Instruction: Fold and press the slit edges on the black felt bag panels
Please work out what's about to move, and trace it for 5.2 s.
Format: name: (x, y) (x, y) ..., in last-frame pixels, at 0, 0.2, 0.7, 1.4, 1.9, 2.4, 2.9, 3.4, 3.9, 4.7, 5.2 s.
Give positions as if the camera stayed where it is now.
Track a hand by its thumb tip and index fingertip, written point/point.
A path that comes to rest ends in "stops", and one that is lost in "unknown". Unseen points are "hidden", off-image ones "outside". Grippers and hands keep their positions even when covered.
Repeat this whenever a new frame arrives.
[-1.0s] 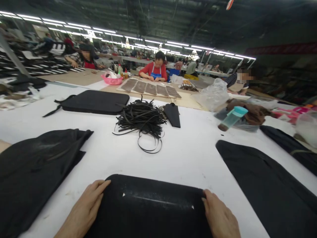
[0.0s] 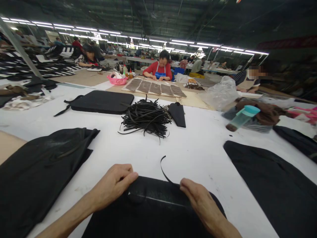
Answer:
black felt panel with slit: (155, 215) (155, 215) (155, 215) (155, 215) (155, 215) (155, 215) (155, 215) (155, 215) (155, 215) (155, 215) outside
thin black strip: (171, 182) (166, 217) outside (164, 210) (164, 205) (164, 204) (162, 204) (163, 204) (162, 205) (161, 204) (164, 205)
thin black strip: (132, 198) (128, 202) (132, 214) (138, 230) stops
left hand: (137, 172)/(124, 188) (124, 230)/(130, 223) (125, 233)/outside (123, 202)/(123, 209) (124, 195)/(124, 202) (123, 197)/(123, 202) (126, 195)/(122, 201) (125, 195)/(123, 197) (114, 217)/(133, 205) (114, 222)/(135, 206) (112, 217)/(130, 196)
right hand: (182, 186)/(184, 196) (177, 218)/(179, 232) outside (202, 219)/(204, 225) (200, 213)/(206, 228) (199, 211)/(206, 227) (202, 213)/(206, 226) (202, 213)/(207, 227) (203, 213)/(207, 225) (204, 212)/(207, 223) (211, 218)/(204, 208)

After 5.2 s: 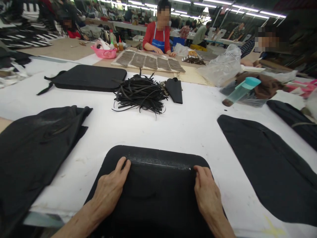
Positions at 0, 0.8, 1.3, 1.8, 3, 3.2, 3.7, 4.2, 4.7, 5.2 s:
black felt panel with slit: (156, 197) (156, 195) (155, 192) stops
thin black strip: (148, 195) (148, 195) (148, 195) (156, 183) (159, 170) (162, 166) (161, 161) (161, 161) (160, 160) (164, 161)
left hand: (113, 178)/(129, 163) (122, 179)/(138, 166) (108, 173)/(120, 160) (140, 160)/(145, 163) (129, 167)/(129, 169) (129, 159)/(125, 164) (125, 156)/(125, 160) (125, 155)/(124, 159) (126, 155)/(125, 156) (124, 167)/(138, 158)
right hand: (199, 174)/(193, 168) (188, 185)/(176, 171) (200, 184)/(197, 176) (147, 191)/(146, 176) (189, 174)/(190, 181) (190, 168)/(190, 171) (189, 163)/(191, 170) (188, 163)/(190, 170) (189, 162)/(191, 170) (190, 163)/(193, 171)

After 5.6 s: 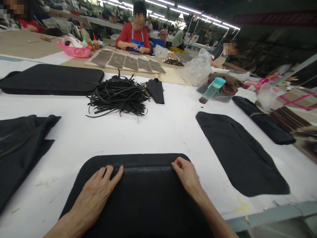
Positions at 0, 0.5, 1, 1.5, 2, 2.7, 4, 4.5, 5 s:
black felt panel with slit: (144, 200) (144, 200) (140, 202) (141, 202) (141, 202) (136, 204) (145, 206) (142, 204) (138, 203)
thin black strip: (148, 165) (147, 165) (142, 165) (140, 166) (140, 166) (140, 166) hidden (137, 167) (142, 167)
left hand: (100, 182)/(121, 168) (101, 182)/(122, 168) (89, 180)/(106, 168) (128, 179)/(140, 167) (120, 181)/(134, 168) (125, 195)/(133, 184) (150, 176)/(152, 181) (156, 177)/(156, 177) (112, 180)/(115, 182)
right hand: (174, 163)/(177, 170) (175, 163)/(177, 168) (178, 165)/(180, 168) (152, 176)/(144, 167) (169, 175)/(158, 166) (147, 159)/(145, 157) (159, 146)/(161, 151) (165, 156)/(160, 149) (167, 173)/(165, 177)

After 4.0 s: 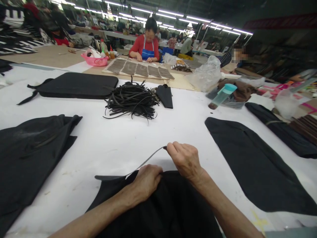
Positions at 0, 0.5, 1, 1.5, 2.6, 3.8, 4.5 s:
black felt panel with slit: (156, 202) (153, 201) (148, 200) (147, 201) (148, 202) (150, 207) (151, 207)
left hand: (160, 176)/(161, 181) (165, 177)/(165, 178) (125, 176)/(128, 178) (120, 176)/(127, 175) (136, 179)/(137, 181) (137, 186)/(146, 177) (138, 186)/(146, 177)
right hand: (169, 147)/(172, 152) (174, 157)/(170, 151) (176, 176)/(174, 179) (161, 178)/(157, 181) (150, 178)/(146, 178) (172, 185)/(165, 179) (189, 186)/(180, 180)

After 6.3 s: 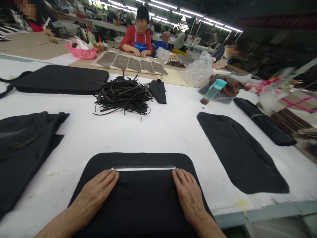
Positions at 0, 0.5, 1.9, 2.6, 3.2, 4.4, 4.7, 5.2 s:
black felt panel with slit: (143, 200) (138, 196) (139, 191) stops
left hand: (104, 186)/(119, 176) (104, 170)/(115, 169) (112, 163)/(114, 167) (112, 165)/(115, 161) (112, 162)/(113, 166) (111, 162)/(113, 165) (116, 164)/(121, 164) (121, 176)/(134, 162)
right hand: (180, 182)/(171, 170) (148, 173)/(144, 173) (146, 164)/(144, 163) (135, 164)/(133, 165) (146, 161)/(145, 165) (147, 158)/(147, 162) stops

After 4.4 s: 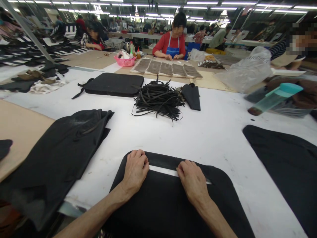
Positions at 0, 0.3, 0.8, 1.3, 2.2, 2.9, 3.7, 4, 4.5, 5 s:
left hand: (146, 162)/(148, 165) (151, 166)/(154, 167) (154, 179)/(166, 168) (136, 170)/(147, 161) (159, 178)/(168, 168) (166, 180)/(175, 169) (173, 178)/(193, 171) (172, 177)/(190, 170) (163, 177)/(173, 169) (141, 182)/(149, 171)
right hand: (180, 168)/(180, 172) (180, 167)/(180, 172) (181, 166)/(180, 170) (180, 166)/(181, 172) (192, 172)/(192, 175) (200, 172)/(200, 175) (211, 170)/(211, 172) (206, 175)/(209, 177) (188, 179)/(178, 169) (210, 187)/(197, 175)

